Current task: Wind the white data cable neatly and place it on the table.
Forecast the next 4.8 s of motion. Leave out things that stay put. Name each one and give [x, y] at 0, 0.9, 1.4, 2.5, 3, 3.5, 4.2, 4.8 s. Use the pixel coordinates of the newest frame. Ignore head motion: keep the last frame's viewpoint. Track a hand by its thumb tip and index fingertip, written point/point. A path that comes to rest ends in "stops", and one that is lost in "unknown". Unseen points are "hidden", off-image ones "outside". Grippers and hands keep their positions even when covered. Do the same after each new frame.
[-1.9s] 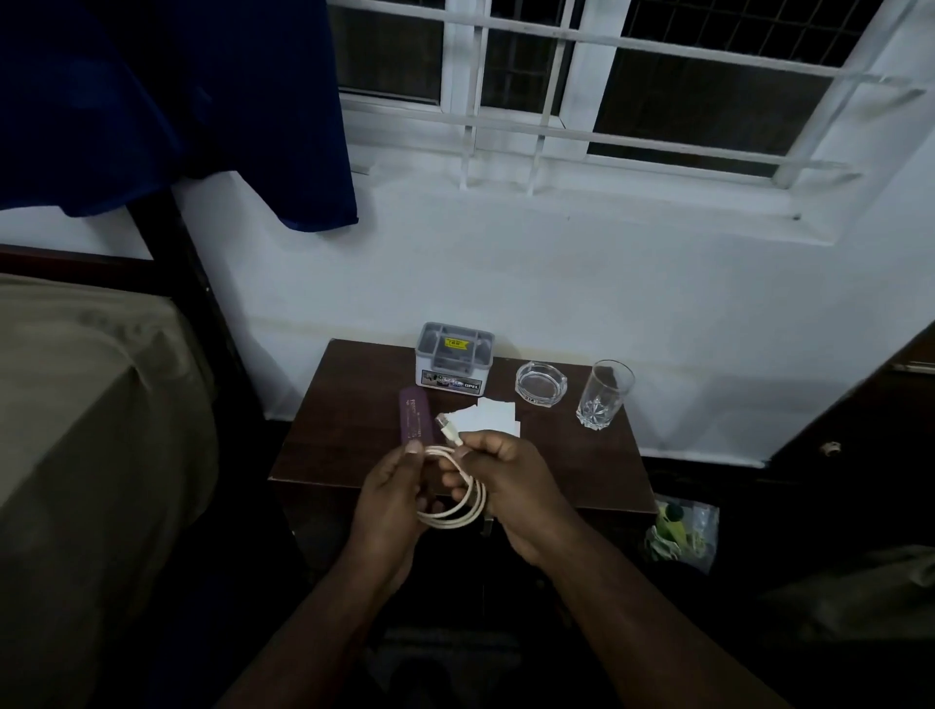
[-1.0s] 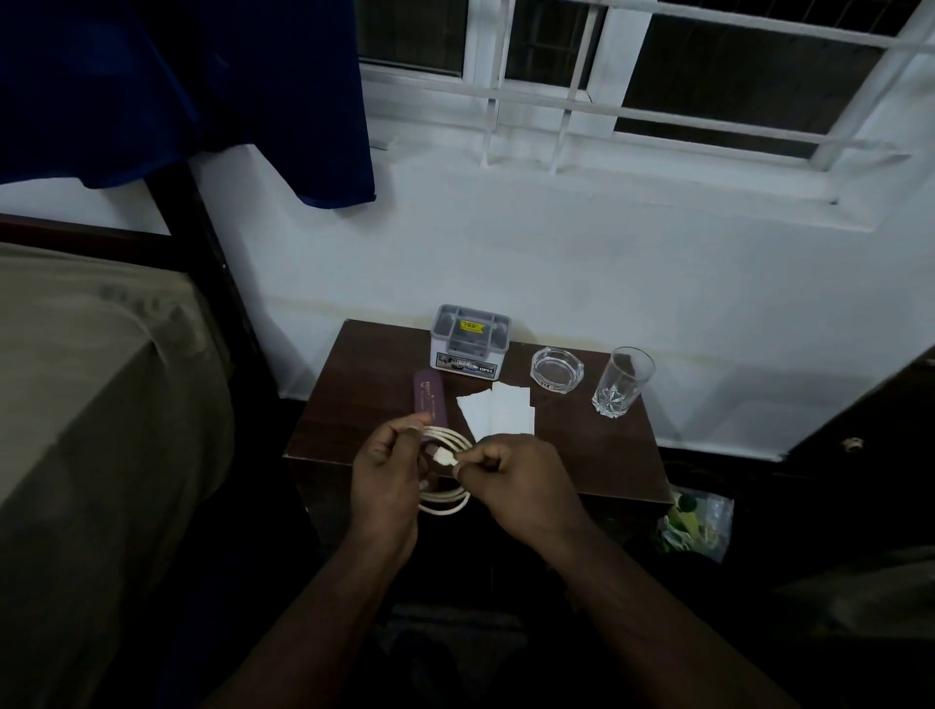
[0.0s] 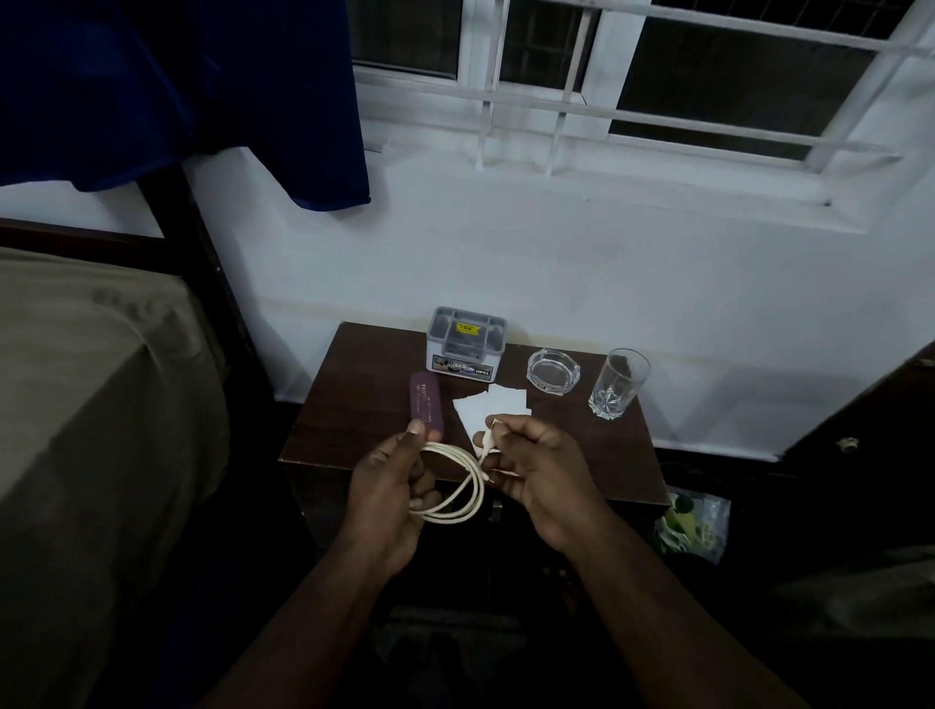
white data cable: [449, 482] [450, 503] [458, 486] [452, 503] [457, 487] [455, 489] [464, 478] [461, 477]
left hand: [420, 426]/[438, 441] [433, 431]/[451, 442] [429, 432]/[459, 446] [440, 441]/[459, 453] [430, 448]/[448, 437] [430, 445]/[451, 438] [436, 447]/[455, 437] [428, 453]/[439, 440]
right hand: [491, 431]/[482, 424] [452, 476]/[459, 474] [471, 440]/[469, 439] [459, 484]/[463, 461] [464, 459]/[472, 431] [461, 476]/[464, 471] [473, 456]/[476, 449] [475, 469]/[474, 452]

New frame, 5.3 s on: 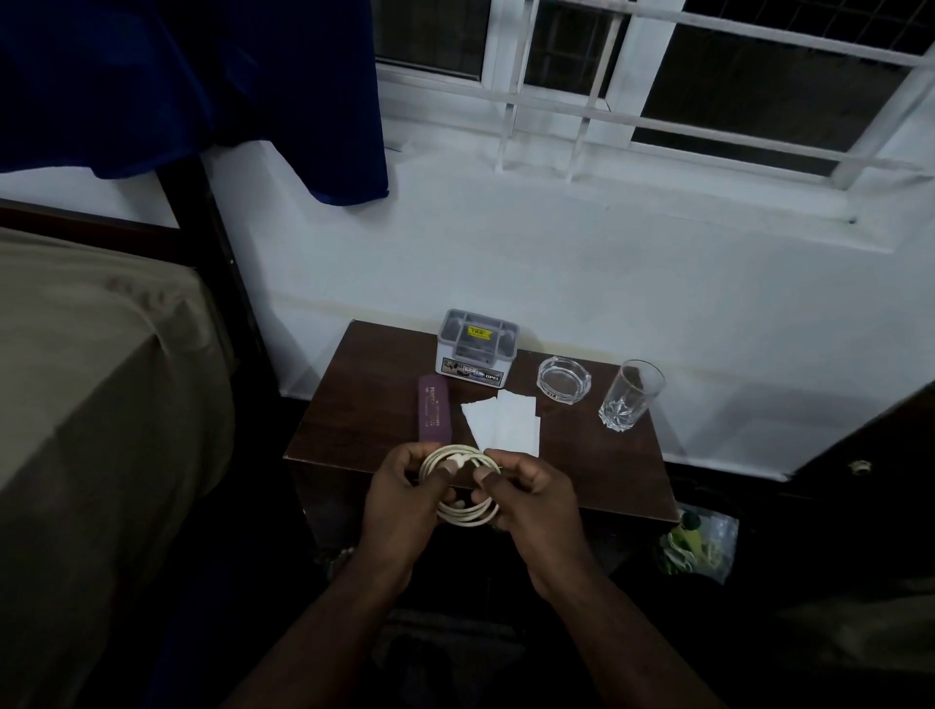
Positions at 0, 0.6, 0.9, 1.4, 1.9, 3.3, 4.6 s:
white data cable: [460, 485] [460, 499] [460, 499] [462, 486] [471, 472] [409, 363] [409, 363]
left hand: [451, 463]/[446, 454] [445, 476]/[440, 467] [455, 475]/[455, 459] [456, 463]/[461, 451] [454, 467]/[454, 460] [401, 359]/[395, 360] [396, 366]/[390, 373]
right hand: [481, 471]/[481, 456] [470, 475]/[475, 475] [466, 474]/[476, 473] [479, 458]/[484, 453] [496, 447]/[498, 445] [476, 429]/[482, 400] [484, 439]/[484, 412]

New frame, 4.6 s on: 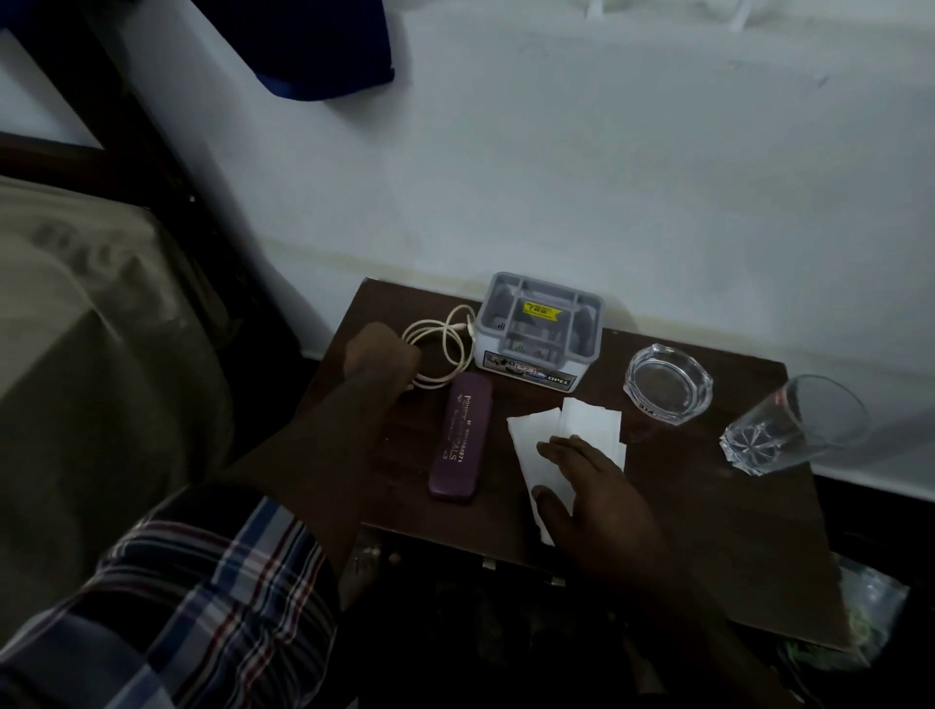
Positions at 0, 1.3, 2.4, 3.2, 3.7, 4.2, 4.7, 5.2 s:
white data cable: [435, 351] [495, 540] [496, 658] [499, 643] [493, 642] [492, 619] [438, 604] [459, 594]
left hand: [418, 354]/[408, 365] [444, 556]/[476, 534] [456, 608]/[500, 655] [435, 588]/[466, 611] [446, 596]/[472, 610] [425, 573]/[435, 641] [362, 576]/[343, 660] [402, 548]/[440, 566]
right hand: [537, 491]/[540, 443] [511, 546]/[555, 532] [521, 647]/[593, 537] [617, 640]/[669, 637] [603, 622]/[635, 579] [641, 585]/[671, 606] [584, 626]/[620, 672] [600, 608]/[621, 562]

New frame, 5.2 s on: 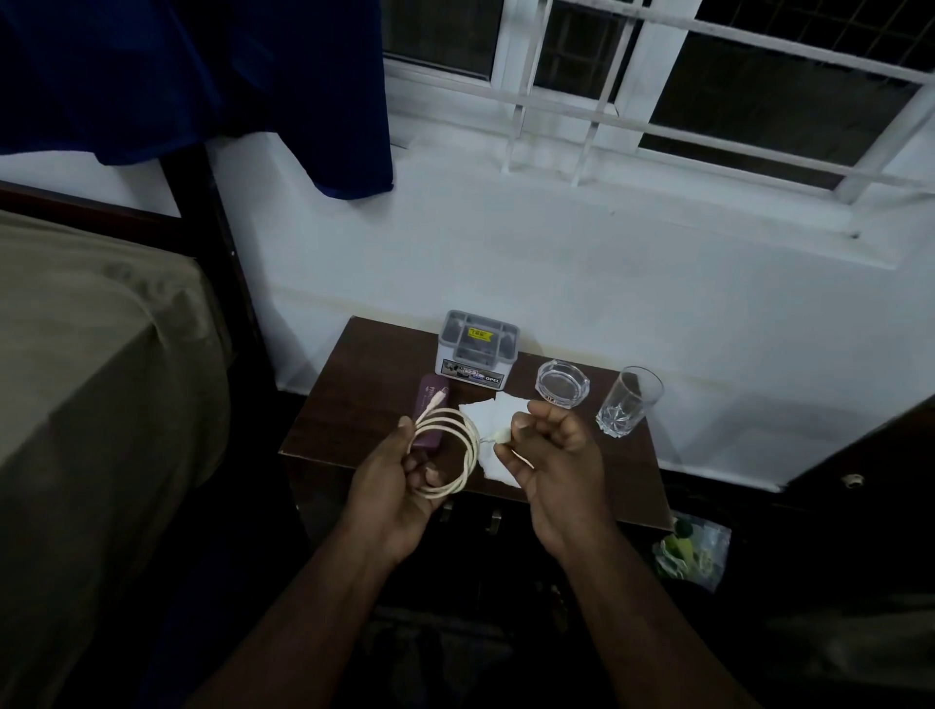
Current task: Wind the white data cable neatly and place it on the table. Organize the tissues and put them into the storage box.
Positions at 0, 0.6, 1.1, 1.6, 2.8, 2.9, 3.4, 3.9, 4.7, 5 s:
white data cable: [443, 450] [441, 455] [405, 393] [403, 354] stops
white folded tissues: [495, 431] [495, 431] [495, 431] [495, 431] [495, 431] [495, 431] [520, 414] [514, 410] [451, 405] [440, 410]
left hand: [414, 421]/[434, 430] [410, 418]/[436, 430] [386, 375]/[399, 387] [401, 372]/[399, 365] [456, 430]/[463, 425] [469, 449]/[475, 447] [486, 462]/[479, 450] [474, 472]/[478, 450] [444, 411]/[448, 411] [437, 420]/[445, 415]
right hand: [512, 425]/[522, 409] [457, 455]/[453, 441] [456, 398]/[459, 381] [417, 375]/[409, 366] [470, 456]/[471, 448] [489, 464]/[492, 450] [507, 424]/[511, 421] [506, 420]/[509, 426] [513, 424]/[514, 426] [499, 438]/[516, 427]

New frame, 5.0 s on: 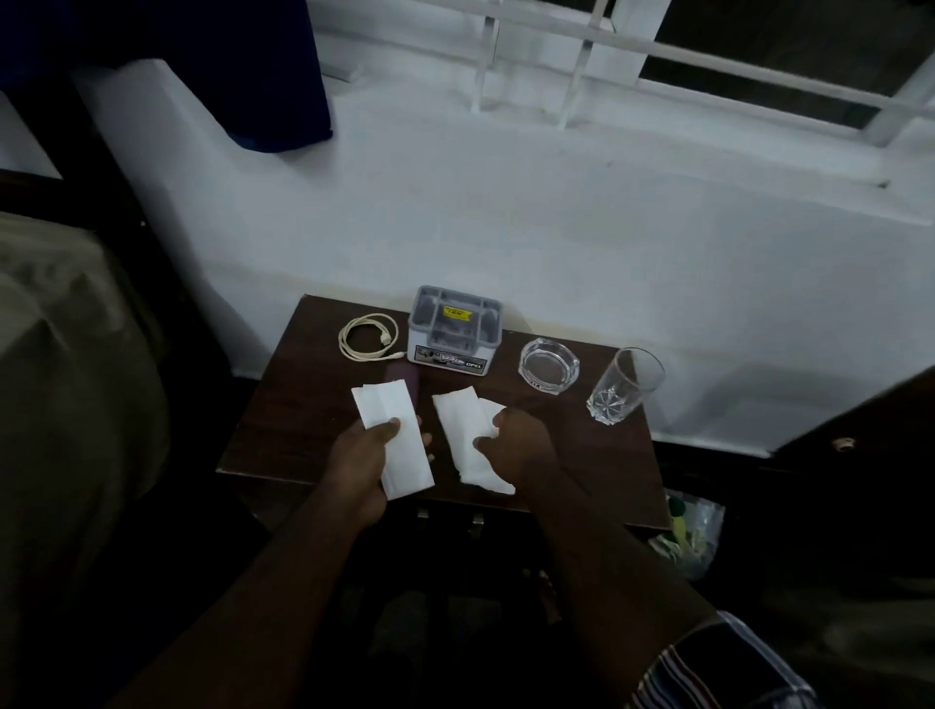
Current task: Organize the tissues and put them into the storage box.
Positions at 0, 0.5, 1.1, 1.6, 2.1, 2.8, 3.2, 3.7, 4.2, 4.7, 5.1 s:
white folded tissues: [394, 439] [399, 440] [392, 418] [405, 442] [405, 445] [430, 448] [418, 444] [418, 443] [435, 423] [517, 335] [508, 317]
left hand: [402, 426]/[411, 419] [405, 424]/[411, 420] [368, 396]/[411, 408] [398, 422]/[410, 425] [404, 421]/[410, 422] [430, 429]/[437, 426] [413, 418]/[424, 414] [414, 409]/[431, 420] [422, 408]/[433, 396] [471, 363]/[457, 340] [484, 380]/[484, 326]
right hand: [478, 438]/[497, 421] [479, 428]/[481, 441] [406, 440]/[404, 436] [469, 444]/[510, 430] [473, 433]/[487, 402] [448, 423]/[450, 432] [479, 395]/[468, 395] [431, 431]/[442, 418] [456, 422]/[464, 407] [546, 347]/[546, 326] [520, 305]/[524, 295]

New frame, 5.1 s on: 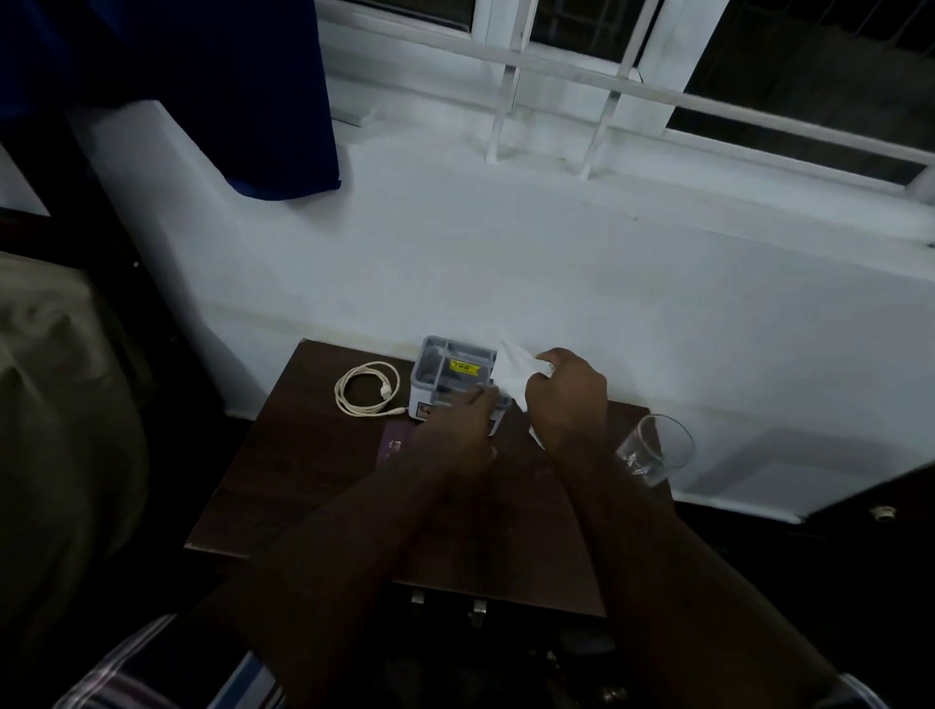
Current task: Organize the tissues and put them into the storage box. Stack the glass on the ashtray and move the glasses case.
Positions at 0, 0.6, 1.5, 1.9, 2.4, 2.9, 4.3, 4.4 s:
clear drinking glass: [653, 449] [653, 449] [653, 449] [653, 449] [659, 456] [649, 398] [583, 418] [583, 418]
purple glasses case: [393, 452] [393, 452] [393, 452] [393, 452] [393, 452] [393, 452] [400, 467] [406, 480]
left hand: [492, 449]/[493, 386] [492, 448]/[492, 390] [525, 438]/[504, 404] [612, 485]/[603, 437] [570, 520]/[564, 459] [548, 470]/[552, 435] [416, 501]/[416, 479] [415, 511]/[413, 493]
right hand: [534, 369]/[539, 356] [520, 375]/[527, 373] [524, 375]/[550, 345] [644, 428]/[661, 396] [628, 472]/[704, 428] [626, 399]/[677, 364] [480, 542]/[486, 494] [445, 545]/[444, 498]

